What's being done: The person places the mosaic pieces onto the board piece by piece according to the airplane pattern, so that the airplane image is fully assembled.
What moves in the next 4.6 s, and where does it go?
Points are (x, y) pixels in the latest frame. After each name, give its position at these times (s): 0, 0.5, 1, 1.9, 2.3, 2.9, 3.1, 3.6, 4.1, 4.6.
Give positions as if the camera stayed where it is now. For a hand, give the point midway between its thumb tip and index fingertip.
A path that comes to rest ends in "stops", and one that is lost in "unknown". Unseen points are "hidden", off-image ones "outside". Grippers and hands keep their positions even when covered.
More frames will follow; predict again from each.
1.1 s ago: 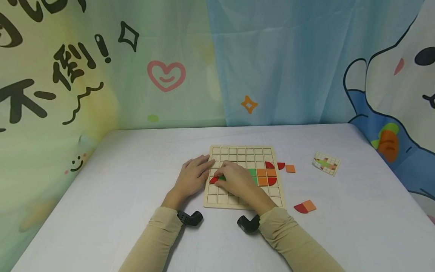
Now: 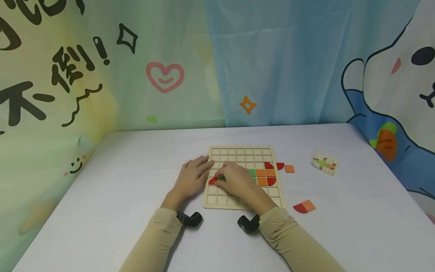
orange square tile: (290, 168) (290, 168) (290, 168) (289, 169) (288, 168) (288, 167) (288, 166) (288, 163) (274, 158) (260, 159)
right hand: (220, 179) (240, 163) (282, 155) (293, 167) (293, 167) (293, 167) (294, 166) (292, 163) (279, 158) (265, 157)

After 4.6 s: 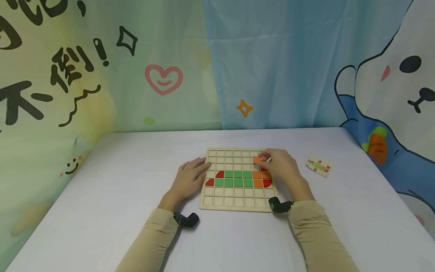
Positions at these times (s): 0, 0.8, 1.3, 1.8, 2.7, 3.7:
orange square tile: (257, 160) (243, 164) (241, 166) stops
right hand: (262, 159) (247, 162) stops

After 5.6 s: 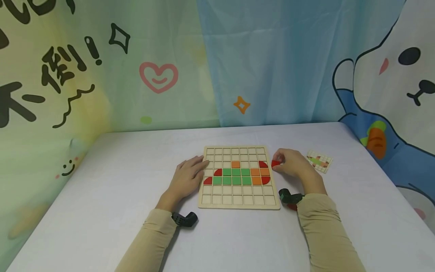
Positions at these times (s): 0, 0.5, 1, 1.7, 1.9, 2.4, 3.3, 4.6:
red quarter-circle tile: (275, 162) (276, 160) (273, 160) (269, 156) (259, 156) (241, 156) (235, 158) (235, 158)
right hand: (277, 164) (277, 162) (273, 161) (270, 155) (262, 156) (245, 154) stops

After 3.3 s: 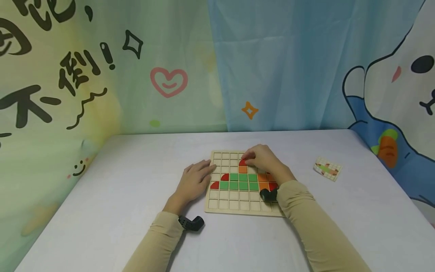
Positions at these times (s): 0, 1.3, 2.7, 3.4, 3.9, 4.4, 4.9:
orange square tile: hidden hidden (312, 211) (308, 200) (300, 186) (293, 187) (294, 185)
right hand: (248, 159) (249, 158) (313, 212) (309, 199) (302, 186) (296, 187) (297, 184)

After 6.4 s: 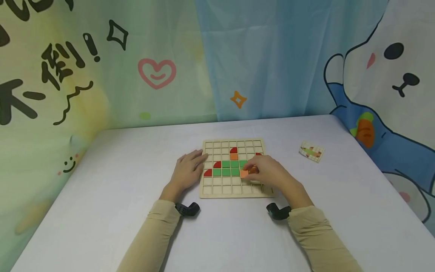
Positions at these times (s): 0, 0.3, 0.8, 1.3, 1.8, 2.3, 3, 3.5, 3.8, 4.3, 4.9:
orange square tile: (244, 174) (240, 178) (238, 180) stops
red quarter-circle tile: (291, 193) (291, 193) (291, 193) (291, 193) (291, 193) (291, 193) (291, 193) (291, 193) (291, 193) (286, 187) (280, 173)
right hand: (249, 174) (243, 177) (241, 180) (241, 180) (241, 180) (241, 180) (241, 180) (257, 175) (279, 186) (290, 188) (285, 175)

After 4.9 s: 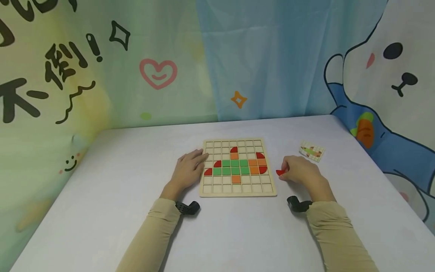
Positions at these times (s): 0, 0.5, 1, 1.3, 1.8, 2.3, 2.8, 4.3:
red quarter-circle tile: (280, 172) (278, 170) (274, 167) (265, 168) (248, 177) (238, 185) (237, 185) (237, 189)
right hand: (285, 175) (282, 173) (280, 171) (270, 171) (254, 180) (244, 187) (243, 188) (242, 183)

